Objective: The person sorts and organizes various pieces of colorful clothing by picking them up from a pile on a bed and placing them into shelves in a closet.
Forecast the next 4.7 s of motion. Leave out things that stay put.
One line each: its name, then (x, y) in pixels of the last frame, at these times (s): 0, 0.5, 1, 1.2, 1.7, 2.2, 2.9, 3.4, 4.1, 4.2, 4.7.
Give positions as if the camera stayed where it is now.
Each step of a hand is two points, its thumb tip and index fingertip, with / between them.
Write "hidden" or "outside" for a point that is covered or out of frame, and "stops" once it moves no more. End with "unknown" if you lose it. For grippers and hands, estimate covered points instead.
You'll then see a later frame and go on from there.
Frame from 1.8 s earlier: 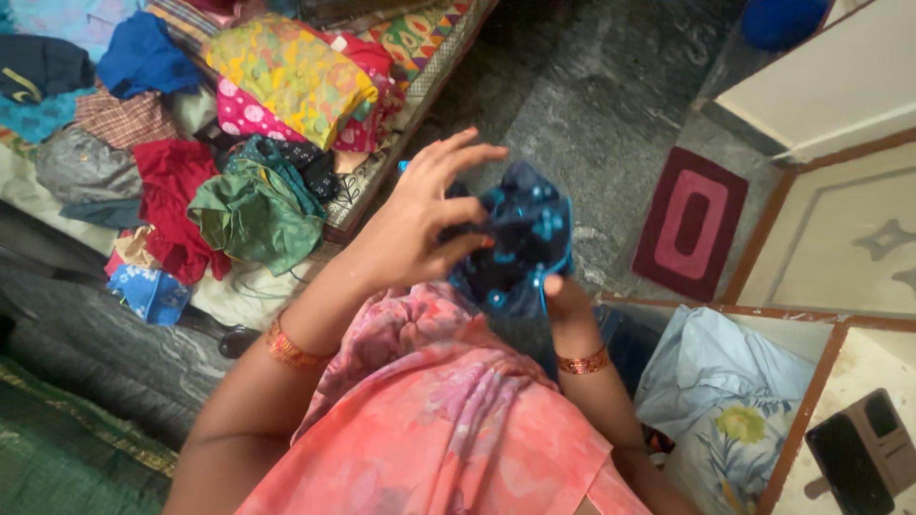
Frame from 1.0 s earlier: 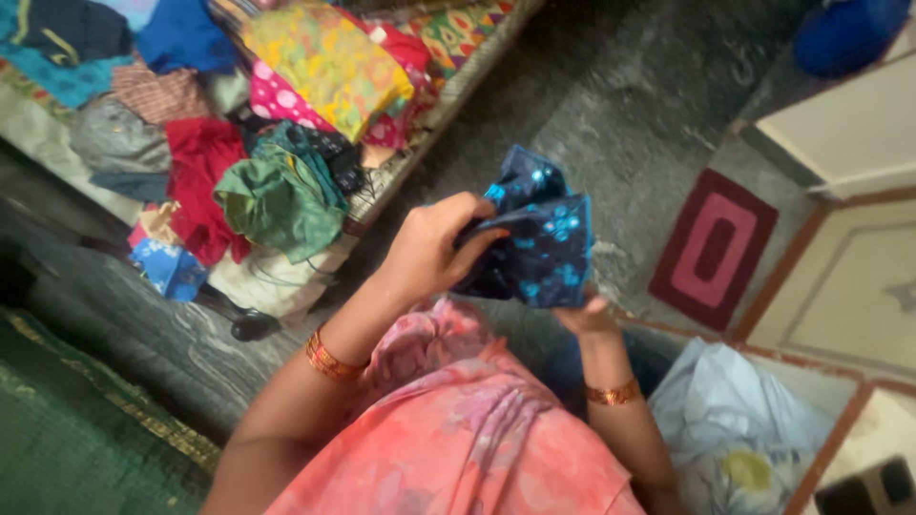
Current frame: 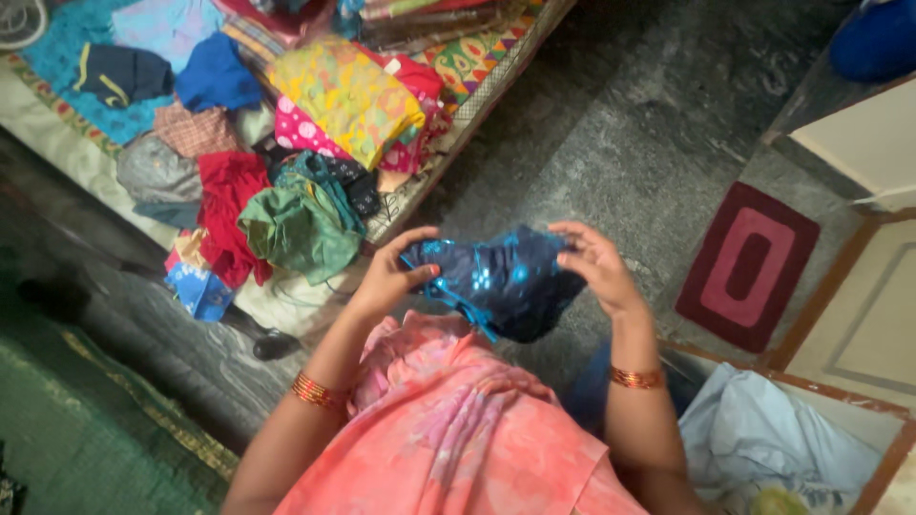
navy floral blouse with turquoise trim: (498, 282) (469, 223) (434, 184) (422, 159) (463, 110) (571, 67) outside outside outside outside outside
left hand: (440, 266)/(431, 221) (402, 232)/(411, 222) (354, 153)/(363, 125) (340, 105)/(336, 92) (338, 10)/(409, 29) (565, 38)/(575, 6) outside outside outside outside outside
right hand: (553, 255)/(548, 223) (512, 268)/(511, 212) (467, 188)/(452, 154) (445, 146)/(448, 124) (504, 45)/(501, 50) (661, 13)/(644, 12) outside outside outside outside outside

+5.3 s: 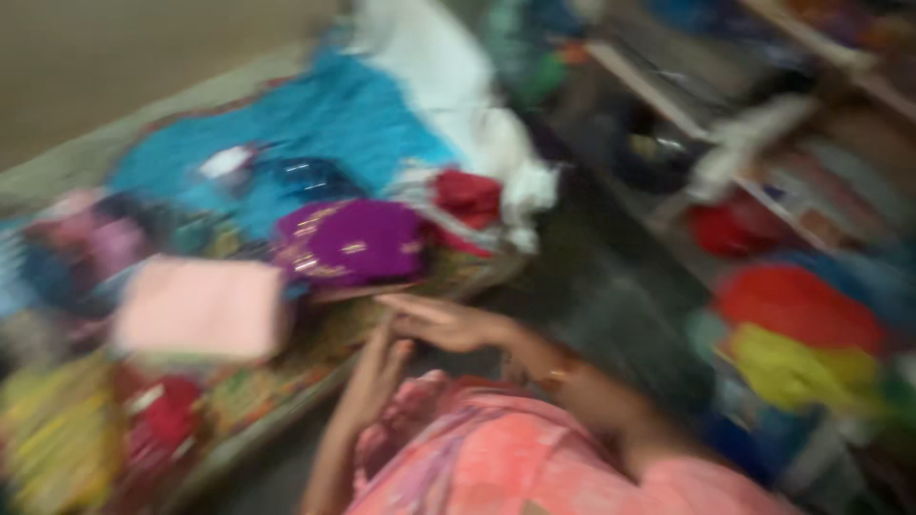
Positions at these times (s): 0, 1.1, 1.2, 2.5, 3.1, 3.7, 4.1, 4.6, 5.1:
left hand: (404, 345)/(388, 309) outside outside outside outside outside outside outside outside
right hand: (398, 327)/(378, 299) outside outside outside outside outside outside outside outside

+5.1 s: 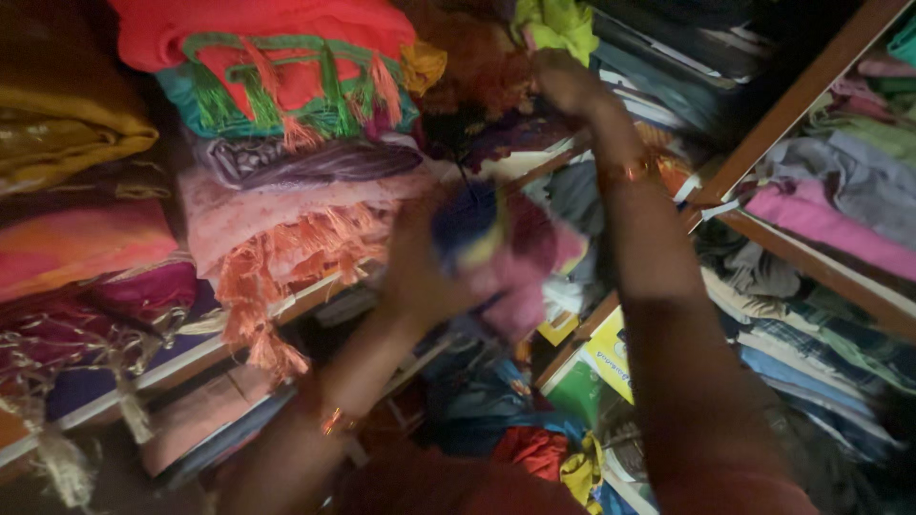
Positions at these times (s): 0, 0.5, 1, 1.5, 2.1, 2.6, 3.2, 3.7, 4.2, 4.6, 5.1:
pink and blue striped cloth: (504, 255) (494, 204) (437, 267) (385, 380) outside outside hidden hidden hidden hidden hidden
left hand: (499, 268)/(449, 197) (511, 227)/(463, 162) (424, 319)/(418, 292) outside/(338, 445) outside outside unknown
right hand: (559, 70)/(555, 32) (562, 141)/(563, 109) (529, 317)/(523, 322) (483, 389)/(459, 372) outside outside unknown

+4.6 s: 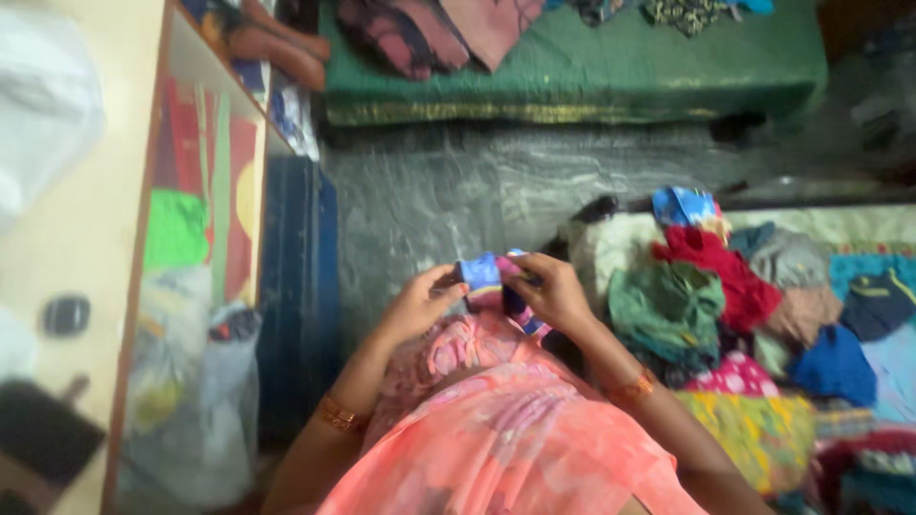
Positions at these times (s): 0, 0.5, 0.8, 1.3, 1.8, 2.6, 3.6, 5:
pink and blue striped cloth: (497, 283) (486, 130) (484, 25) outside outside hidden hidden hidden
left hand: (464, 288)/(465, 272) (454, 59)/(459, 55) outside outside outside/(561, 3) (534, 267)/(556, 288) outside outside
right hand: (510, 276)/(511, 260) (501, 73)/(504, 64) outside outside (545, 10)/(578, 22) (512, 301)/(533, 337) outside outside

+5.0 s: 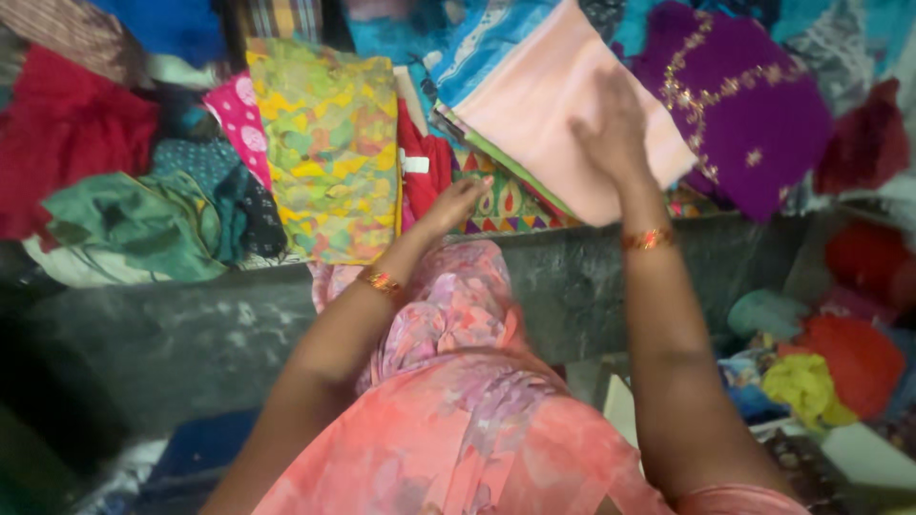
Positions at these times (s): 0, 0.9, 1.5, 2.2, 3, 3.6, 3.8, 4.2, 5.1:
stack of folded clothes with pale pink top: (558, 112) (532, 128) (527, 132) (529, 131) (544, 192) (693, 327) (750, 399) (783, 485) outside
left hand: (489, 182)/(484, 197) (519, 139)/(488, 139) (517, 136)/(495, 130) (524, 128)/(493, 125) (522, 187)/(499, 166) (658, 269)/(673, 275) (766, 366)/(752, 369) (836, 481)/(808, 468) outside
right hand: (570, 120)/(601, 66) (577, 108)/(601, 46) (572, 122)/(581, 77) (567, 110)/(592, 47) (600, 205)/(584, 167) (782, 474)/(820, 414) outside/(821, 476) outside outside

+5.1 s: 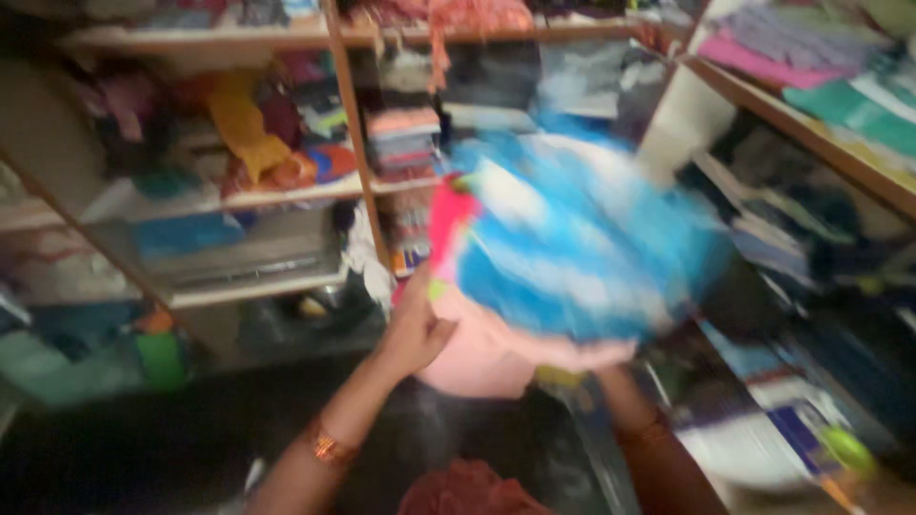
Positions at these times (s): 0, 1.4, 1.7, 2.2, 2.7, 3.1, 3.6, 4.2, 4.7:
stack of folded clothes with pale pink top: (558, 265) outside outside outside outside outside outside outside outside
left hand: (457, 316)/(437, 251) outside outside outside outside outside outside outside (437, 166)/(429, 143)
right hand: (542, 317)/(561, 282) outside outside outside outside outside outside outside (438, 173)/(447, 145)

